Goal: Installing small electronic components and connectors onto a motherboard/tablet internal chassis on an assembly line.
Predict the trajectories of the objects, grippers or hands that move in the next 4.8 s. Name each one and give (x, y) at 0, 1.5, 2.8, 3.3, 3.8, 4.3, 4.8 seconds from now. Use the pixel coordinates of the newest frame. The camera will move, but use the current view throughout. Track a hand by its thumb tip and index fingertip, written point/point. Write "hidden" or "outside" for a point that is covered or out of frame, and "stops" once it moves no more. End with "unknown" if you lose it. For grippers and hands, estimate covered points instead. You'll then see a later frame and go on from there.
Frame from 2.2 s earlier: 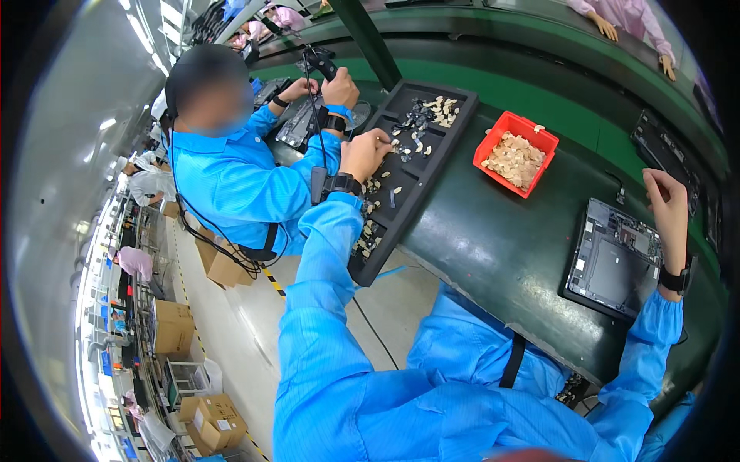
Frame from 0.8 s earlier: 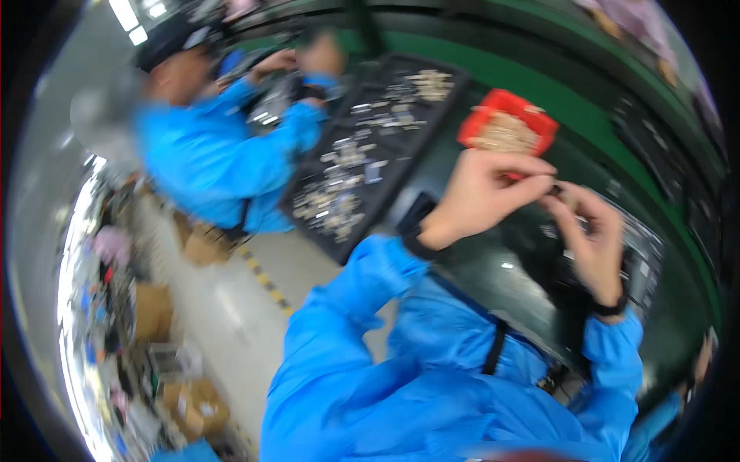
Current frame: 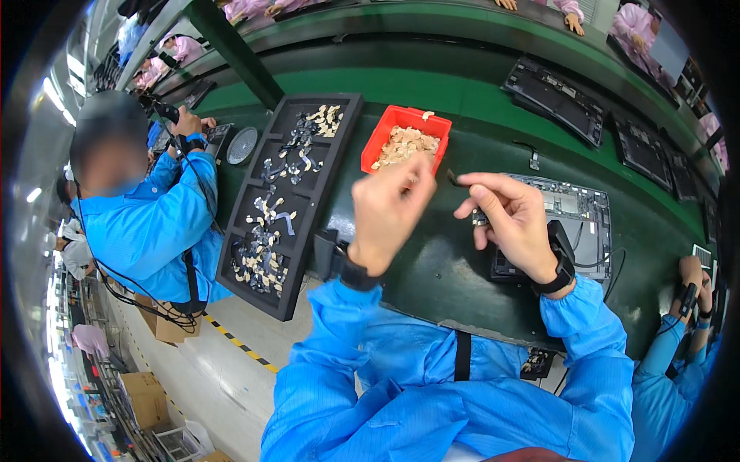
open tablet chassis: (558, 229) (558, 229) (528, 300) (524, 300) stops
small black flex cable with connector board: (458, 181) (481, 191) (577, 310) (570, 285) (568, 280) (574, 281) (566, 286)
left hand: (422, 169)/(419, 150) (435, 167)/(426, 163) (538, 300)/(561, 276) (549, 289)/(563, 265) (562, 275)/(563, 267) (538, 272)/(559, 272) (533, 277)/(552, 277)
right hand: (474, 192)/(458, 178) (492, 210)/(484, 178) (586, 310)/(585, 304) (577, 280)/(576, 276) (570, 278)/(572, 268) (581, 276)/(581, 273) (572, 280)/(569, 282)

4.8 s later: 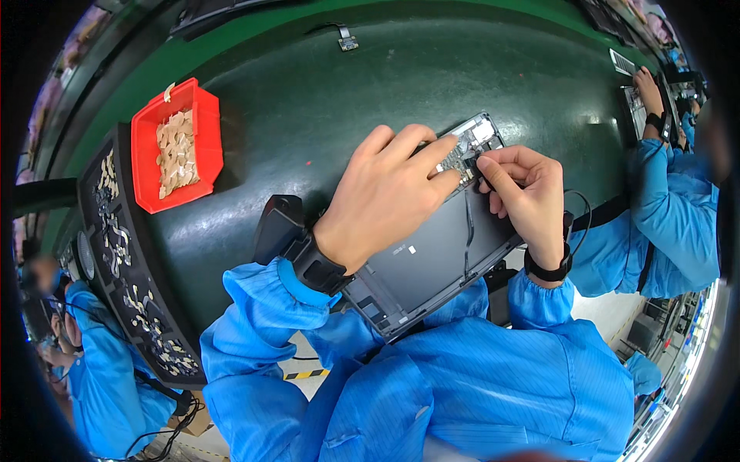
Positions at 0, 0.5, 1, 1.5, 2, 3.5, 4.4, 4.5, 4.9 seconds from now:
open tablet chassis: (423, 231) (423, 229) (425, 230) (422, 228) (446, 230) (454, 215) (431, 211) (428, 217) (432, 218)
small black flex cable with connector board: (478, 171) (476, 167) (474, 169) (468, 169) (505, 178) stops
left hand: (425, 186)/(451, 173) (422, 187)/(447, 175) (422, 187)/(448, 175) (429, 179)/(452, 165) (482, 178)/(486, 159) (493, 190)/(498, 178) (498, 233)/(502, 179) (497, 211)/(502, 176) (496, 193)/(503, 166)
right hand: (482, 161)/(480, 163) (480, 162)/(478, 168) (478, 164)/(477, 168) (472, 162)/(472, 165) (509, 188)/(508, 164) (526, 161)/(528, 151) (513, 182)/(513, 166) (511, 186)/(510, 168) (508, 181)/(505, 168)

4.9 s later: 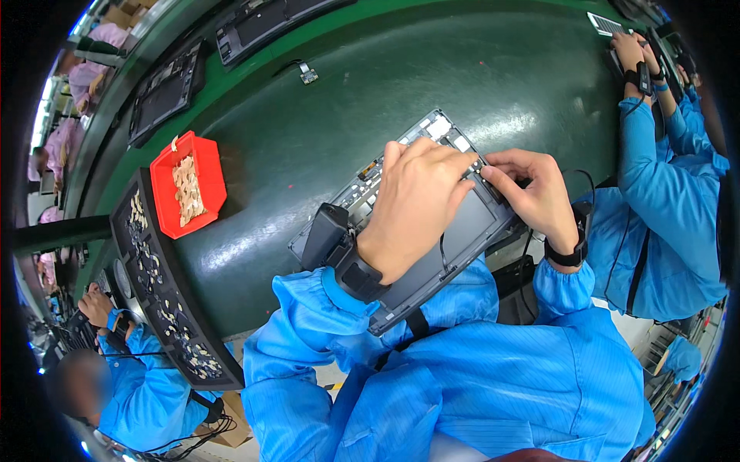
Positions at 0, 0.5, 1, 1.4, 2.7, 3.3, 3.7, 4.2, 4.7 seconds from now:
open tablet chassis: (407, 219) (412, 219) (416, 219) (414, 216) (389, 197) outside (230, 10) stops
open tablet chassis: (275, 23) (275, 23) (275, 23) (275, 23) (275, 23) (275, 23) (241, 27) (410, 7) (431, 126)
left hand: (471, 187)/(473, 159) (476, 180)/(476, 166) (477, 179)/(476, 167) (476, 180)/(474, 168) (480, 275)/(473, 193) (352, 259)/(342, 247) (354, 255)/(339, 239) (169, 302)/(162, 304) (164, 296)/(155, 290)
right hand: (487, 172)/(484, 161) (498, 168)/(487, 159) (500, 168)/(489, 160) (499, 167)/(487, 160) (516, 129)/(503, 123) outside (270, 13)/(276, 0) outside (503, 110)/(501, 89)

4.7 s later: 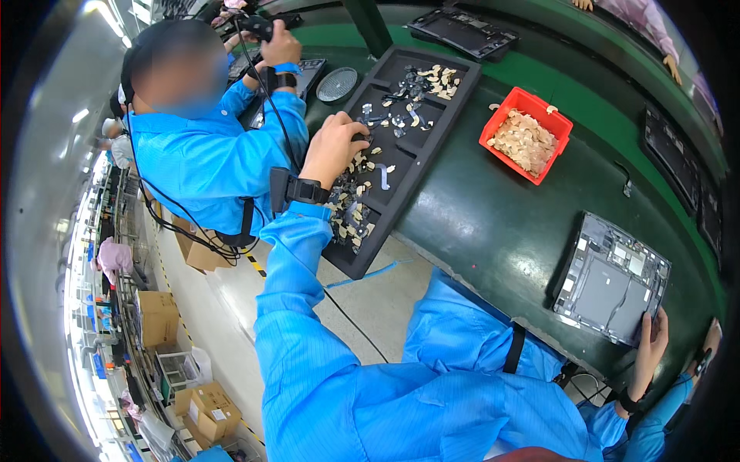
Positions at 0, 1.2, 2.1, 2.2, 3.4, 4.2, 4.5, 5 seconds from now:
open tablet chassis: (610, 280) (611, 284) (611, 284) (611, 284) (611, 284) (595, 294) (579, 318) (579, 321)
small black flex cable with connector board: (363, 137) (582, 232) (584, 198) (585, 199) hidden (644, 344) (630, 318) (620, 310)
left hand: (364, 141)/(363, 128) (578, 226)/(584, 202) (572, 195)/(579, 182) (573, 198)/(581, 183) (573, 170)/(569, 157) (615, 287)/(640, 265) (600, 309)/(622, 302) (606, 301)/(616, 296)
right hand: (650, 316)/(658, 305) (583, 228)/(578, 218) (579, 207)/(570, 195) (580, 208)/(570, 197) (598, 205)/(599, 179) (644, 344)/(648, 333) (628, 323)/(632, 318) (625, 312)/(624, 312)

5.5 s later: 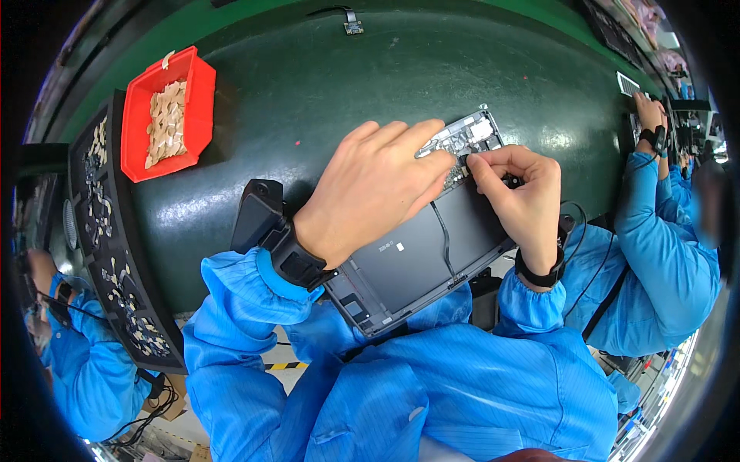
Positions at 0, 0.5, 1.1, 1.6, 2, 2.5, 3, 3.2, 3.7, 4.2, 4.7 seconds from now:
open tablet chassis: (416, 225) (416, 225) (418, 229) (419, 227) (433, 225) (435, 215) (436, 212) (434, 212) (429, 210) (407, 207) (555, 19)
small black flex cable with connector board: (466, 163) (464, 164) (471, 163) (476, 161) (496, 172) (503, 190) (505, 187) (504, 186) (504, 184) hidden hidden
left hand: (432, 179)/(441, 162) (434, 184)/(446, 167) (436, 182)/(445, 167) (436, 178)/(448, 161) (476, 190)/(490, 166) (489, 204)/(493, 191) (495, 194)/(496, 182) (493, 195)/(494, 183) (498, 234)/(494, 179) (480, 243)/(492, 196) (378, 277)/(369, 278)
right hand: (475, 163)/(476, 163) (474, 163)/(474, 162) (476, 153)/(474, 159) (485, 142)/(497, 148) (506, 152)/(507, 137) (525, 148)/(518, 137) (524, 149)/(517, 137) (521, 149)/(516, 138) (507, 167)/(505, 159) (503, 178)/(503, 169) (619, 46)/(608, 41)

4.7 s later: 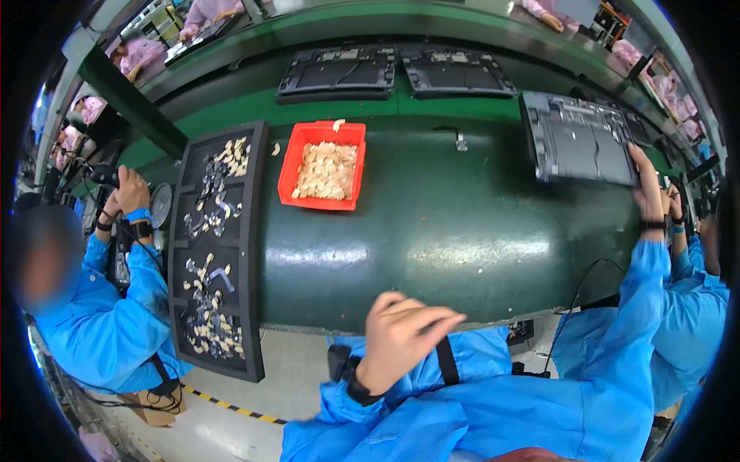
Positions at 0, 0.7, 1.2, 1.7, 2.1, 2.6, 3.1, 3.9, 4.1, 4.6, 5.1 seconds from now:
open tablet chassis: (580, 139) (520, 90) stops
open tablet chassis: (457, 73) (441, 73) (434, 55) (539, 162) (499, 262) (482, 265) stops
small black flex cable with connector board: hidden hidden hidden hidden (211, 190) (301, 176) (422, 159) (423, 172) (419, 173) (425, 171) (423, 191)
left hand: (458, 320)/(453, 320) (434, 307)/(426, 312) (440, 303)/(432, 304) (219, 264)/(214, 255) (207, 193)/(204, 192) (274, 175)/(284, 160) (406, 158)/(398, 140) (415, 174)/(413, 159) (405, 174)/(406, 163) (411, 185)/(411, 165) (413, 194)/(416, 180)
right hand: (628, 144)/(621, 142) (476, 70)/(498, 70) (483, 26)/(485, 28) (602, 152)/(593, 133) (559, 242)/(561, 226) (498, 196)/(492, 158) (430, 156)/(414, 151) (435, 168)/(415, 166) (433, 172)/(415, 170) (427, 179)/(410, 170) (428, 194)/(416, 187)

